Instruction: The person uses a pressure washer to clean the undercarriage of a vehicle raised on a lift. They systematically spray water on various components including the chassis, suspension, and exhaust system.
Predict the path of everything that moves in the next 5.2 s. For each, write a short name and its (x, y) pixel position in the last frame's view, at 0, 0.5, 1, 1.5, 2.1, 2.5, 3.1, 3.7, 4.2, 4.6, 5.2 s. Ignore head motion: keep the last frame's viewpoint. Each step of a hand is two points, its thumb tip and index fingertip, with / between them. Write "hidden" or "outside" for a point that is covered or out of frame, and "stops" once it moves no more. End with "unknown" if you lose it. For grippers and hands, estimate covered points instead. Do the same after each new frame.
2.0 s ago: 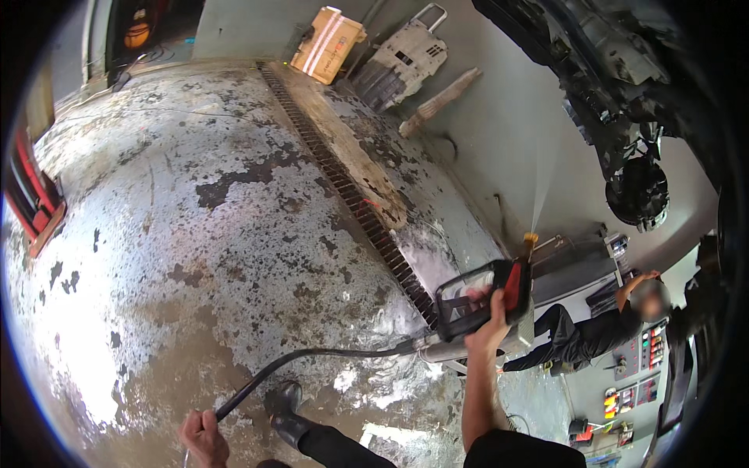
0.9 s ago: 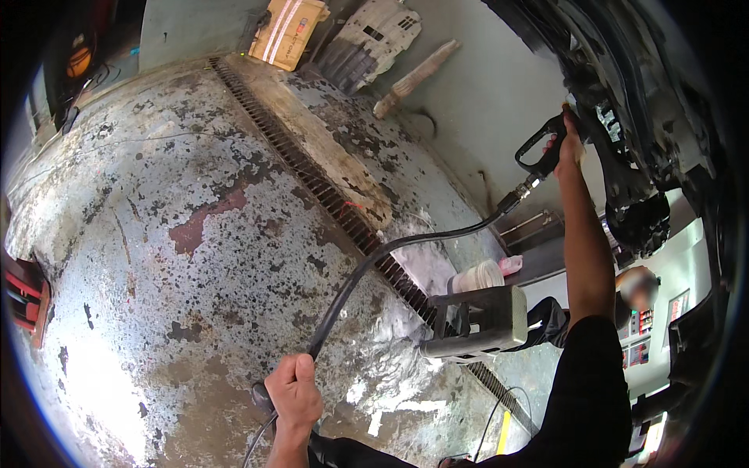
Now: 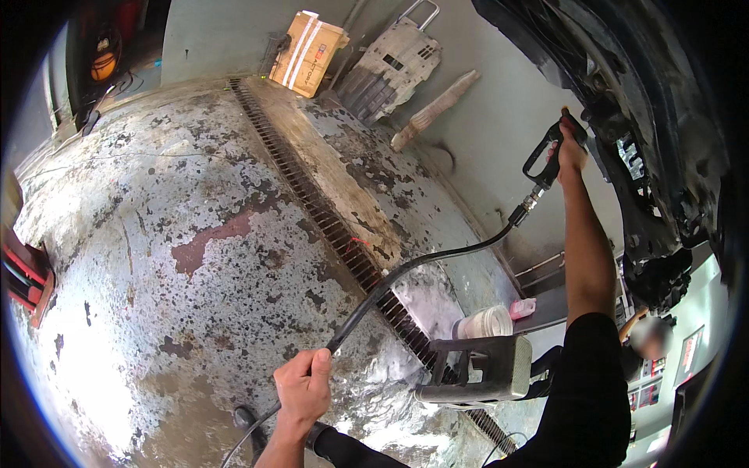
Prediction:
black and red pressure washer spray gun: (555, 150) (516, 118) (543, 148) (498, 111) (542, 199) (560, 265) (537, 330) (486, 379) (488, 399) (483, 408) (462, 405)
black pressure washer hose: (404, 268) (393, 265) (394, 258) (363, 273) (367, 321) (369, 356) (358, 398) (345, 408) (341, 422) (356, 432) (319, 412)
left hand: (325, 352)/(322, 360) (313, 355)/(313, 367) (313, 341)/(310, 359) (283, 359)/(284, 375) (265, 387)/(261, 405) (262, 399)/(256, 417) (244, 420)/(248, 430) (267, 426)/(262, 433) (292, 434)/(284, 446) (316, 437)/(300, 451) (289, 397)/(272, 408)
right hand: (561, 125)/(559, 127) (514, 97)/(515, 110) (545, 126)/(544, 135) (490, 91)/(492, 101) (540, 178)/(540, 186) (566, 246)/(563, 249) (538, 335)/(532, 325) (478, 395)/(479, 371) (484, 417)/(487, 388) (482, 424)/(477, 398) (459, 425)/(465, 391)

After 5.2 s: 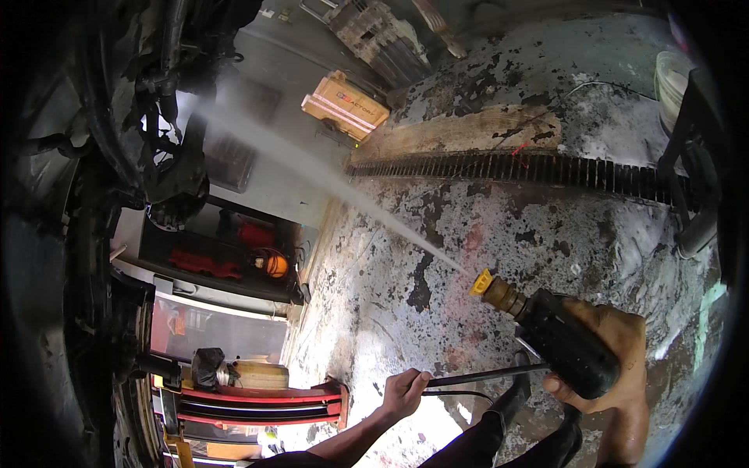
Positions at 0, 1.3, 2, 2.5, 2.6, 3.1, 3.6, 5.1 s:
black and red pressure washer spray gun: (559, 339) (416, 354) (383, 446) (373, 454) (372, 451) (333, 423) (310, 412) (289, 398)
black pressure washer hose: (480, 376) (405, 370) (405, 379) (404, 394) (409, 398) (378, 380) (362, 379) (355, 368)
left hand: (427, 372)/(420, 386) (392, 327)/(391, 336) (382, 369)/(380, 377) (380, 381)/(374, 388) (382, 388)/(374, 390) (362, 370)/(360, 378) (352, 371)/(356, 375) (335, 365)/(339, 368)
right hand: (548, 384)/(570, 306) (417, 379)/(429, 323) (373, 453)/(390, 429) outside/(379, 441) outside/(378, 435) (328, 439)/(344, 408) (307, 425)/(313, 398) (286, 412)/(293, 385)

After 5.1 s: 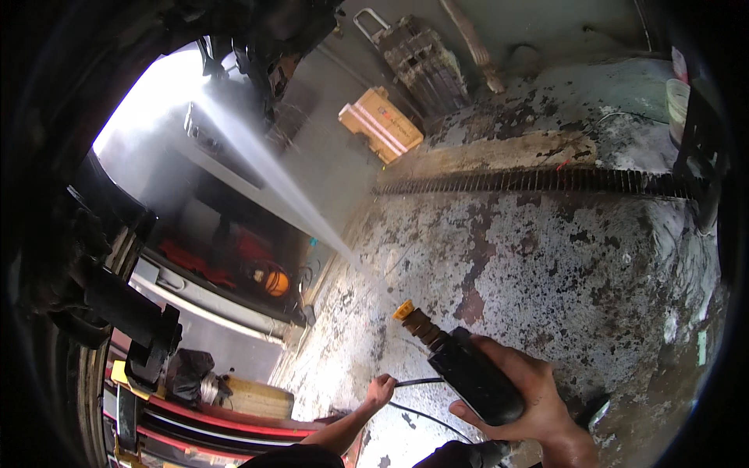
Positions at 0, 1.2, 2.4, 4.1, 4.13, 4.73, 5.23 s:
black and red pressure washer spray gun: (470, 372) (524, 317) (569, 292) (565, 59) (568, 59) (589, 26) (478, 83)
black pressure washer hose: (419, 381) (499, 389) (532, 381) (529, 289) (530, 292) (540, 308) (514, 310)
left hand: (393, 378)/(394, 383) (485, 285)/(489, 267) (566, 333)/(553, 302) (577, 84)/(544, 60) (580, 82)/(547, 56) (593, 54)/(560, 26) (496, 106)/(459, 94)
right hand: (458, 408)/(483, 339) (512, 337)/(529, 299) (552, 325)/(567, 296) (606, 282)/(604, 252) (608, 282)/(606, 251) (624, 274)/(617, 245) (615, 276)/(606, 247)

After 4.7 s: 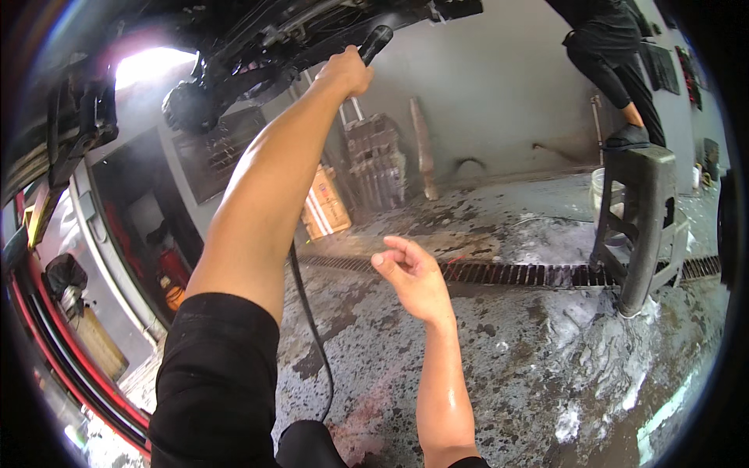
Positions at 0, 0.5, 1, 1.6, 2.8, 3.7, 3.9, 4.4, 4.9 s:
black and red pressure washer spray gun: (367, 51) (283, 102) (266, 114) (206, 169) (92, 156) (115, 160) (127, 144) (121, 171) (93, 165)
black pressure washer hose: (311, 322) (291, 321) (282, 307) (277, 351) (166, 457) (173, 442) (151, 381) (106, 396) hidden
left hand: (365, 70)/(346, 58) (290, 117)/(273, 110) (278, 125)/(257, 120) (217, 182)/(199, 176) (85, 168)/(72, 141) (93, 143)/(85, 127) (79, 131)/(79, 124) (79, 137)/(79, 140) (82, 140)/(85, 147)
right hand: (374, 260)/(385, 241) (365, 264)/(377, 248) (340, 275)/(348, 261) (262, 258)/(289, 225) (92, 190)/(106, 167) (118, 171)/(131, 156) (128, 156)/(141, 148) (123, 193)/(131, 185) (84, 190)/(103, 158)

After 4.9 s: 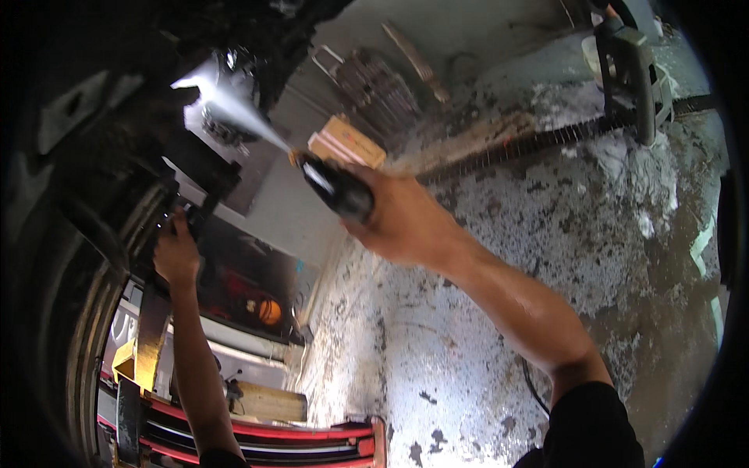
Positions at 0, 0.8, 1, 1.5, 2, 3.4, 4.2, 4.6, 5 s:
black and red pressure washer spray gun: (337, 188) (574, 257) (591, 252) (541, 170) (502, 108) outside outside outside outside
black pressure washer hose: (532, 390) (591, 452) (628, 433) (623, 338) (600, 190) hidden hidden hidden outside
left hand: (176, 209)/(172, 219) (191, 201)/(188, 213) (189, 207)/(187, 218) (187, 216)/(185, 220) (179, 233)/(177, 229) (197, 195)/(189, 207) (211, 180)/(200, 175) (140, 184)/(162, 173) (131, 199)/(148, 188)
right hand: (354, 221)/(348, 171) (549, 348)/(552, 288) (569, 360)/(560, 252) (522, 236)/(536, 172) (506, 153)/(494, 106) outside outside outside outside

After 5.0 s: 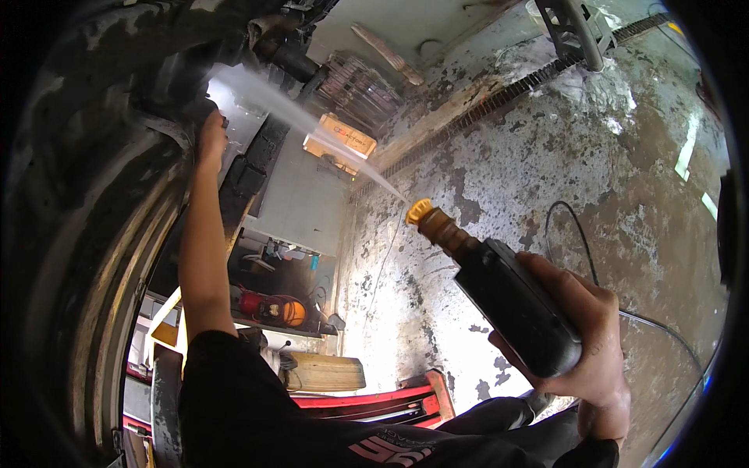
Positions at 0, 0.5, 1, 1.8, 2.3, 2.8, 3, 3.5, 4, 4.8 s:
black and red pressure washer spray gun: (511, 302) (430, 247) (411, 190) (269, 171) (253, 174) (253, 177) (261, 188) (246, 221) (238, 235) (251, 186)
black pressure washer hose: (578, 225) (572, 240) hidden (536, 255) (518, 256) (526, 261) (537, 278) (556, 325) (542, 342) (590, 361)
left hand: (215, 112)/(223, 114) (230, 192)/(222, 184) (243, 238)/(207, 221) (239, 246)/(204, 221) (239, 239)/(202, 224) (240, 237)/(202, 222) (240, 235)/(204, 222) (241, 235)/(213, 209) (236, 232)/(212, 207) (240, 228)/(212, 209)
right hand: (506, 344)/(526, 264) (451, 289)/(452, 215) (439, 247)/(445, 192) (288, 203)/(284, 191) (270, 206)/(272, 191) (272, 204)/(275, 188) (279, 222)/(280, 204) (275, 255)/(278, 233) (263, 271)/(269, 248) (278, 251)/(306, 214)

